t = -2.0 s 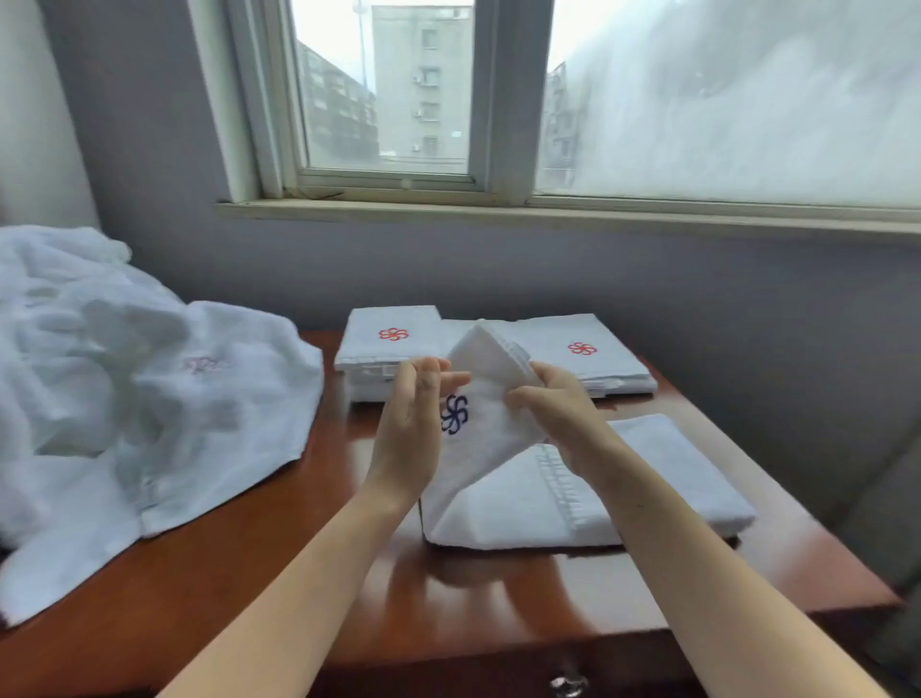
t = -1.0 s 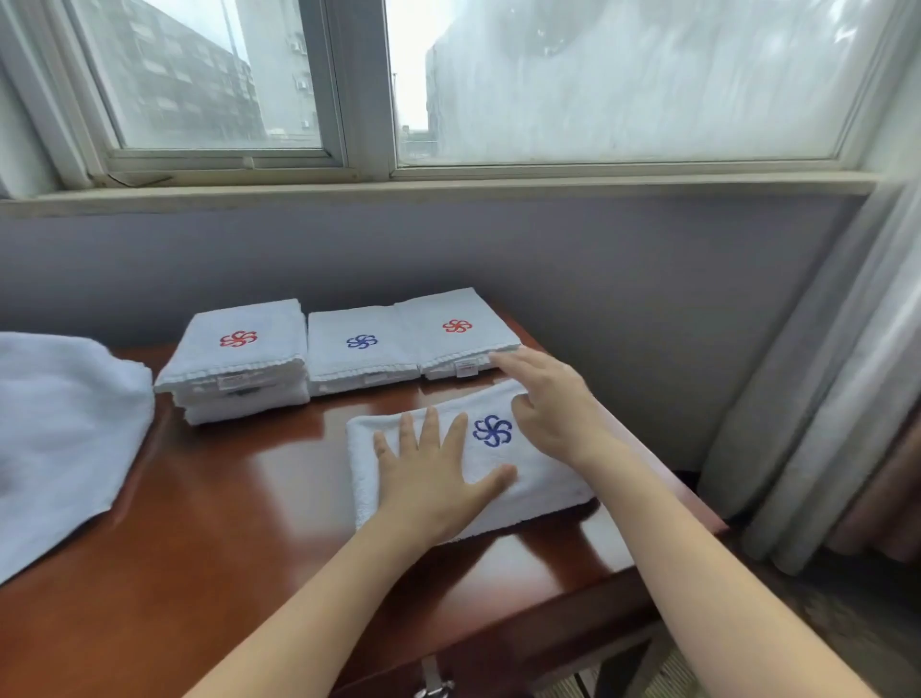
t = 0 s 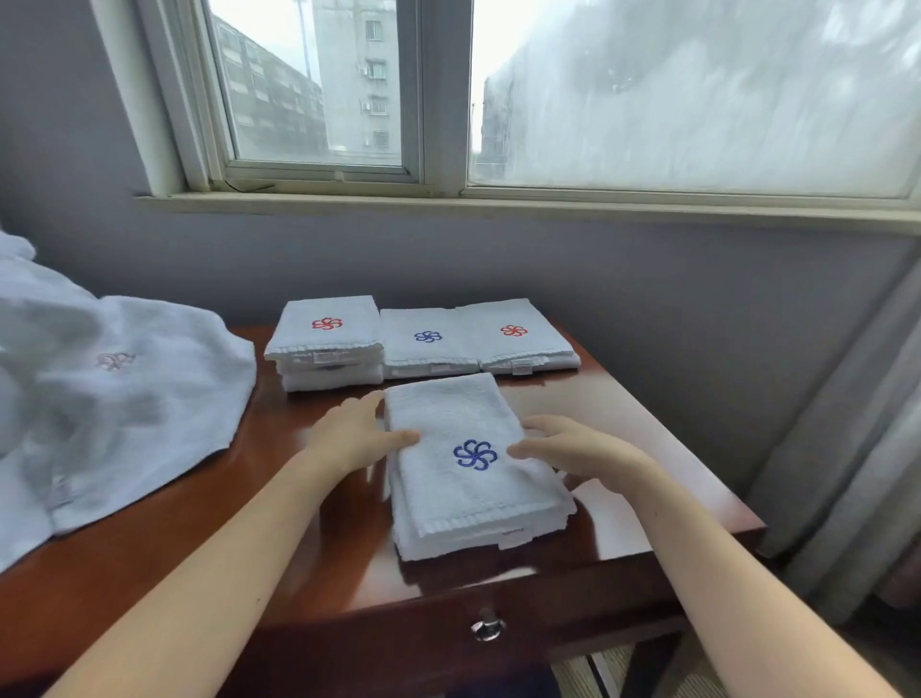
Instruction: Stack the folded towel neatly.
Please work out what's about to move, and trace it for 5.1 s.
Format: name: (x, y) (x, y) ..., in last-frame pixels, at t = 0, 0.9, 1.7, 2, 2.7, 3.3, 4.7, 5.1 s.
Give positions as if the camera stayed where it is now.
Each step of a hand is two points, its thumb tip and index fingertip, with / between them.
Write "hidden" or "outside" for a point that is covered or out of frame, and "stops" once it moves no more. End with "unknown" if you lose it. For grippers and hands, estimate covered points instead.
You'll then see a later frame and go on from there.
white towel with blue flower logo: (468, 458) (463, 471) (447, 293) (432, 307) (423, 313) stops
white towel with red flower logo: (115, 410) (115, 410) (115, 410) (115, 410) (115, 410) (115, 410) (189, 467) (222, 464)
left hand: (419, 433)/(386, 391) (392, 505)/(411, 433) (397, 311)/(408, 261) (391, 322)/(394, 282) (401, 337)/(390, 338) (201, 422)/(206, 390) (252, 418)/(269, 430) (284, 421)/(297, 397)
right hand: (511, 448)/(512, 429) (525, 491)/(494, 431) (490, 313)/(473, 266) (467, 319)/(450, 287) (459, 330)/(454, 335) (271, 402)/(240, 367) (370, 382)/(385, 410) (355, 428)/(345, 421)

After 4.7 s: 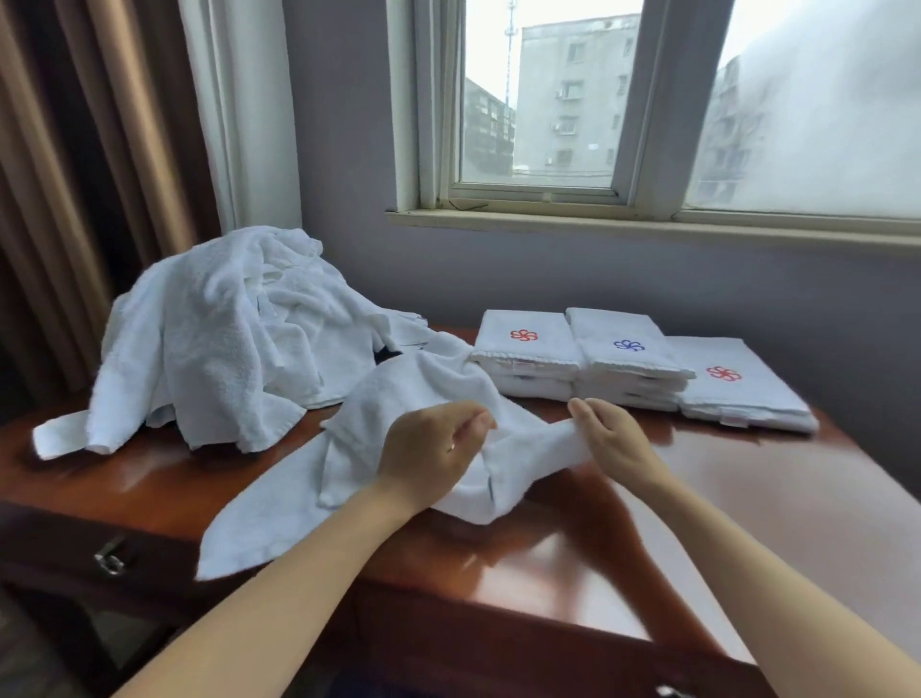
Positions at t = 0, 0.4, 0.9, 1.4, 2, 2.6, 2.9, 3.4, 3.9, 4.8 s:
white towel with red flower logo: (403, 439) (422, 442) (433, 456) (448, 440) (472, 471) (492, 479) (513, 510) (522, 524) (558, 491) (589, 552)
left hand: (483, 413)/(489, 427) (491, 420)/(502, 401) (379, 410)/(388, 390) (536, 386)/(519, 393) (597, 425)/(615, 423) (610, 428)/(601, 410) (630, 428)/(628, 430) (636, 492)/(651, 494) (656, 364)/(653, 368) (681, 442)/(679, 438)
right hand: (573, 401)/(587, 432) (556, 443)/(546, 433) (435, 447)/(438, 453) (640, 364)/(627, 372) (657, 450)/(641, 412) (688, 418)/(679, 401) (700, 441)/(680, 433) (685, 494)/(684, 491) (736, 422)/(771, 425) (703, 488)/(710, 458)

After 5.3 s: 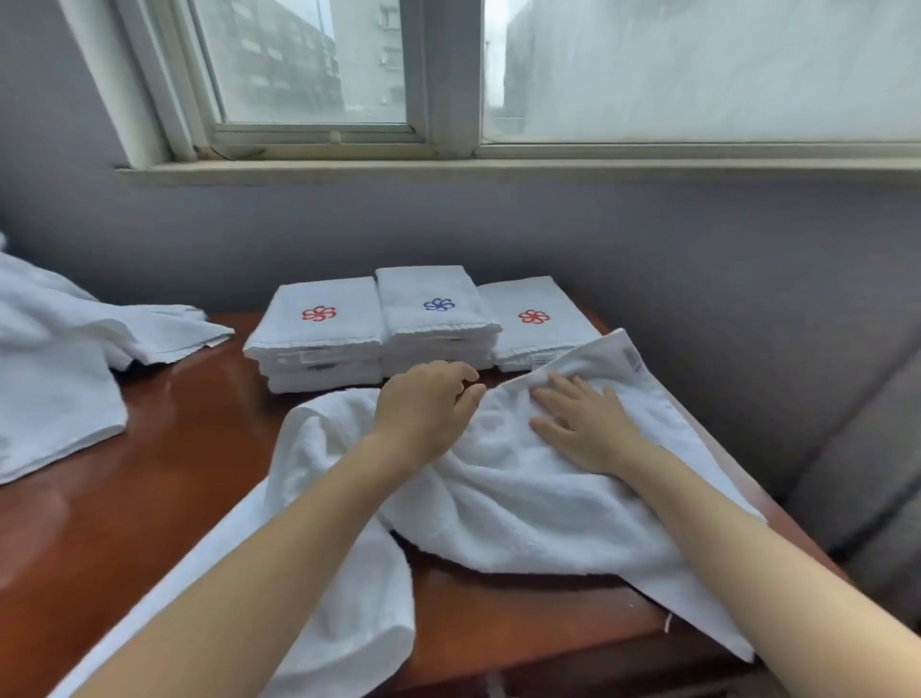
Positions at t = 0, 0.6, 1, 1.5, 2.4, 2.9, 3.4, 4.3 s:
white towel with red flower logo: (424, 496) (445, 480) (442, 482) (421, 502) (413, 532) (399, 519) (379, 466) (405, 505)
left hand: (477, 378)/(474, 368) (241, 530)/(246, 482) (166, 480)/(178, 480) (75, 439)/(97, 424) (265, 479)/(250, 475) (261, 462)/(260, 463) (246, 346)/(240, 345) (421, 455)/(429, 424)
right hand: (534, 417)/(533, 388) (327, 511)/(252, 470) (326, 442)/(296, 421) (166, 496)/(136, 508) (381, 435)/(372, 442) (438, 410)/(427, 400) (438, 323)/(441, 316) (549, 395)/(514, 379)

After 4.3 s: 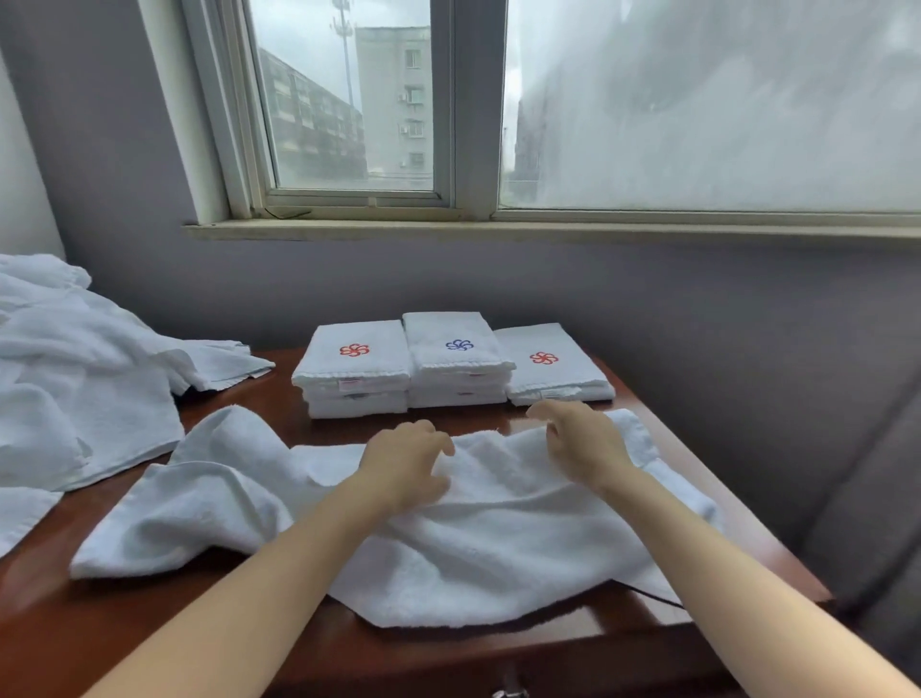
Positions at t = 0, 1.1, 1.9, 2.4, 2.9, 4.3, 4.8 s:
white towel with red flower logo: (432, 518) (434, 502) (438, 509) (435, 510) (455, 504) (456, 480) (469, 482)
left hand: (448, 471)/(454, 446) (499, 360)/(493, 375) (548, 437)/(554, 443) (555, 456)/(561, 430) (568, 456)/(570, 444) (182, 436)/(219, 473) (176, 411)/(175, 414)
right hand: (561, 424)/(530, 409) (631, 353)/(623, 357) (655, 387)/(642, 397) (572, 448)/(568, 423) (606, 445)/(600, 428) (238, 397)/(250, 421) (208, 409)/(213, 424)

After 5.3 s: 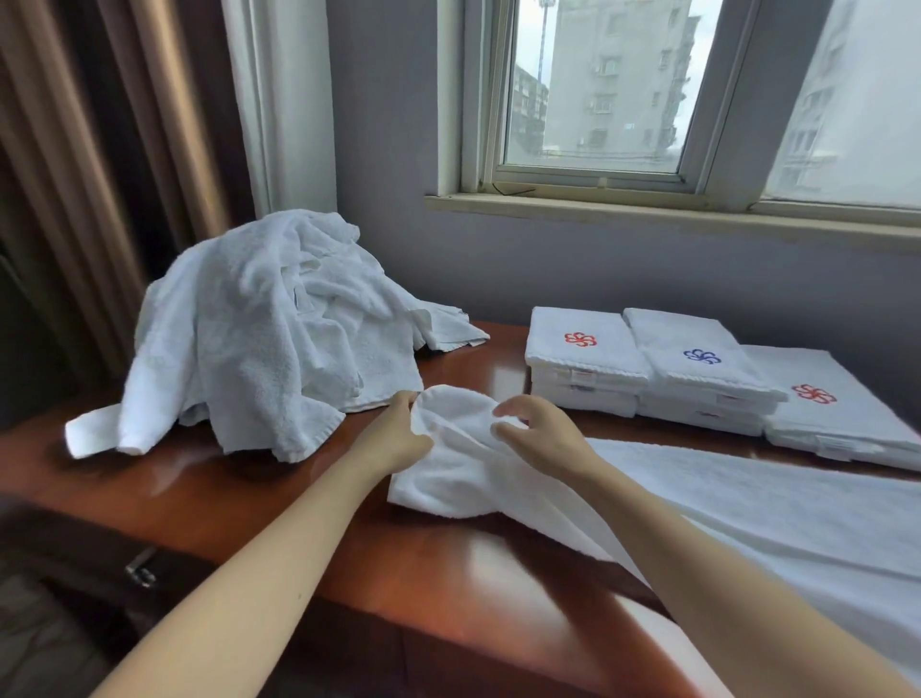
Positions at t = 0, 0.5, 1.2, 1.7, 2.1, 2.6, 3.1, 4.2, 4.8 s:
white towel with red flower logo: (712, 525) (686, 526) (656, 530) (658, 509) (642, 518) (632, 528) (640, 541) (693, 577) (750, 577)
left hand: (432, 437)/(418, 403) (411, 431)/(423, 424) (413, 417)/(407, 425) (429, 342)/(427, 349) (399, 403)/(410, 409) (394, 485)/(382, 452) (442, 452)/(440, 421) outside/(492, 576) (472, 480)/(464, 483)
right hand: (494, 427)/(492, 414) (446, 537)/(445, 545) (486, 390)/(496, 416) (492, 352)/(481, 311) (487, 411)/(466, 406) (474, 431)/(459, 437) (494, 441)/(475, 422) (520, 622)/(508, 559) (596, 558)/(567, 509)

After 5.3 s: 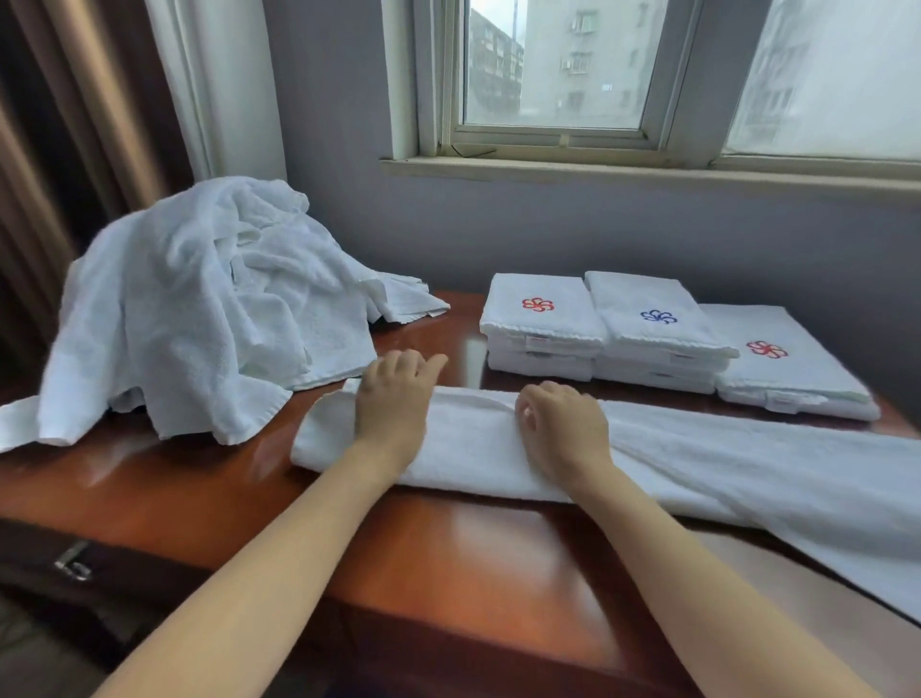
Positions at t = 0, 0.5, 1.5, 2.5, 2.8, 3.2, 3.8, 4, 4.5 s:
white towel with red flower logo: (633, 453) (605, 462) (544, 481) (578, 467) (601, 469) (630, 467) (625, 467) (621, 468) (611, 465)
left hand: (412, 382)/(441, 349) (433, 426)/(434, 394) (678, 494)/(690, 479) (885, 515)/(904, 480) (899, 524)/(918, 478) outside outside outside outside/(916, 463)
right hand: (535, 405)/(523, 405) (494, 416)/(489, 410) (855, 574)/(806, 526) (920, 497)/outside outside outside outside outside outside

